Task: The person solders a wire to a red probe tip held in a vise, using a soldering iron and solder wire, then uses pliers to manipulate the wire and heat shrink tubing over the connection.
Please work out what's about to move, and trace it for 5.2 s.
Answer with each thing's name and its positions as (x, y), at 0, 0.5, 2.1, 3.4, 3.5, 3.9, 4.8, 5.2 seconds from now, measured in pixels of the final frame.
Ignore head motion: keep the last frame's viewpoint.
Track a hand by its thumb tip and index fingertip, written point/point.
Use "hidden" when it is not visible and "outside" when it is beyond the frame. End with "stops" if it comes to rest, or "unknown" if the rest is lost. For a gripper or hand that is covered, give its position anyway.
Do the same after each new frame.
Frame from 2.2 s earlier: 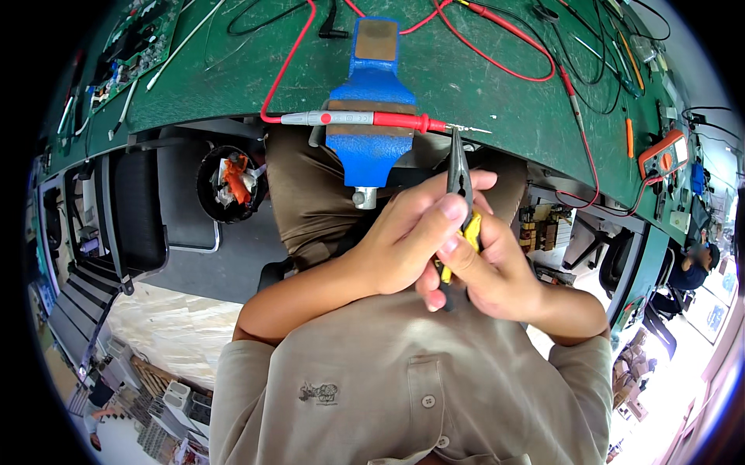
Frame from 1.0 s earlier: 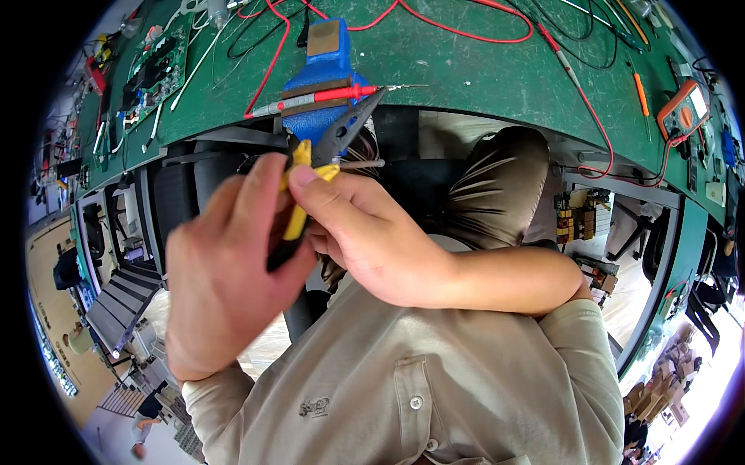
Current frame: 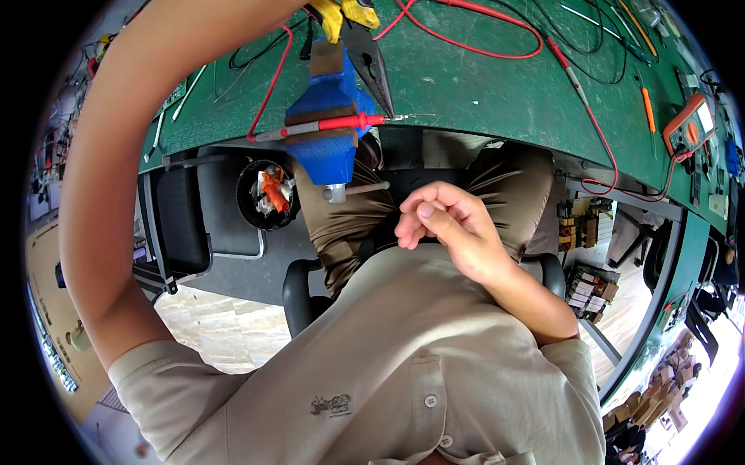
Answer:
yellow and black needle-nose pliers: (347, 23) (337, 47) (357, 6) (430, 40) (454, 13) (556, 65) (493, 70) (493, 69)
left hand: outside (286, 32)/(310, 23) unknown
right hand: (423, 208)/(403, 211) (432, 196)/(415, 201) (356, 74)/(324, 35) outside outside (560, 27)/(542, 21) (491, 72)/(490, 52) (492, 71)/(491, 49)

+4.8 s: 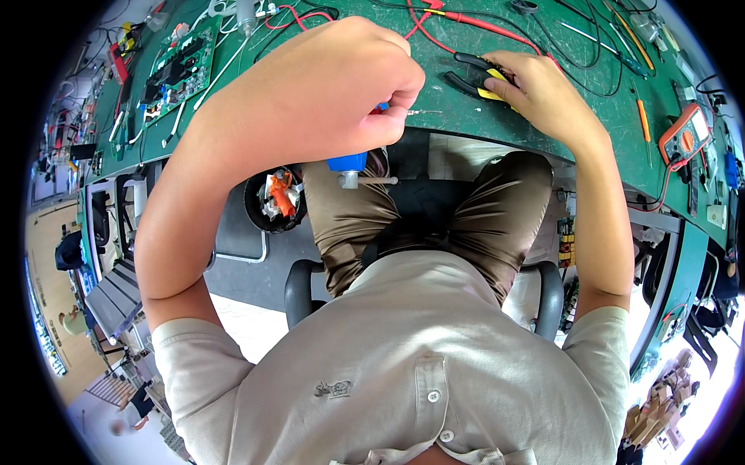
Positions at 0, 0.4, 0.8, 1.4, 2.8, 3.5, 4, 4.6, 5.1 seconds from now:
left hand: (381, 105)/(384, 98) (382, 103)/(379, 97) (402, 115)/(399, 108) (398, 111)/(392, 105) (398, 109)/(394, 101) (393, 107)/(384, 93) (400, 111)/(400, 105) (461, 330)/(516, 352) (439, 381)/(390, 347)
right hand: (491, 82)/(491, 64) (493, 81)/(492, 62) (492, 81)/(491, 64) (470, 108)/(478, 94) (422, 123)/(417, 119) (424, 126)/(420, 114) (428, 130)/(419, 126) (448, 75)/(436, 59) (445, 117)/(449, 86)

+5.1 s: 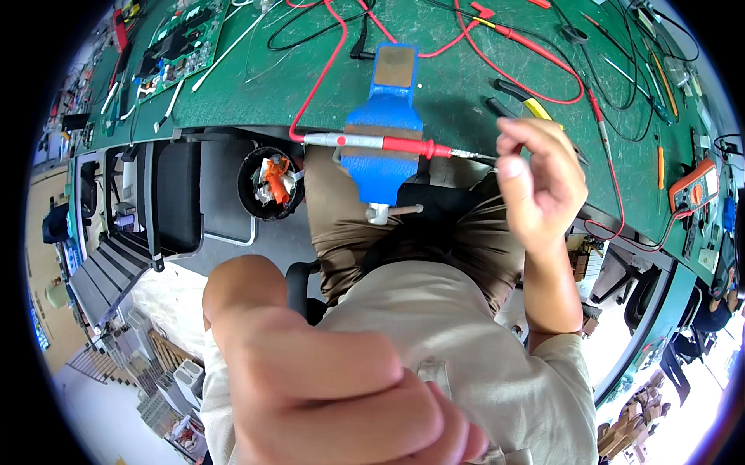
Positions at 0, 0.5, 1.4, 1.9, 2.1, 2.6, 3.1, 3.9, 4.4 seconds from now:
left hand: (473, 441)/(443, 425) (405, 200)/(392, 158) (418, 187)/(410, 152) (440, 167)/(450, 141) (441, 166)/(447, 143) (436, 168)/(448, 145) (431, 170)/(453, 146) (441, 164)/(451, 139) (439, 164)/(447, 142)
right hand: (493, 155)/(504, 124) (463, 180)/(492, 152) (457, 184)/(491, 163) (454, 180)/(491, 159) (458, 182)/(491, 162) (458, 182)/(491, 165) (459, 182)/(490, 165) (459, 172)/(499, 132) (458, 182)/(479, 161)

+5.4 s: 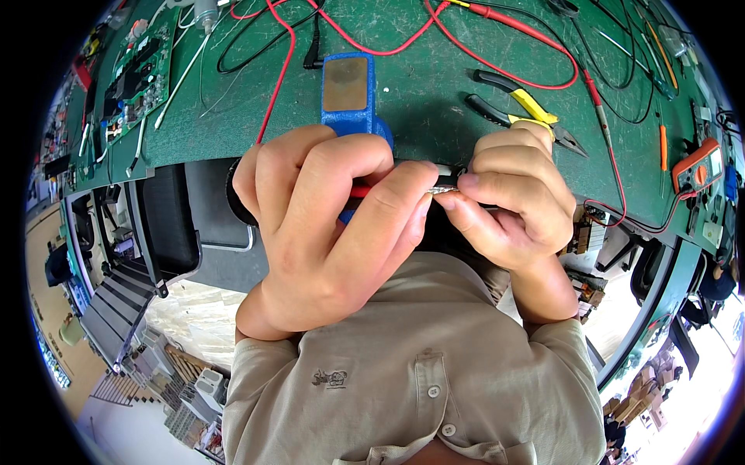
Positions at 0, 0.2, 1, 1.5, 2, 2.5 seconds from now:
right hand: (434, 202)/(466, 179) (433, 200)/(467, 186) (431, 199)/(471, 155) (432, 198)/(463, 180) (440, 199)/(479, 150) (440, 188)/(473, 171)

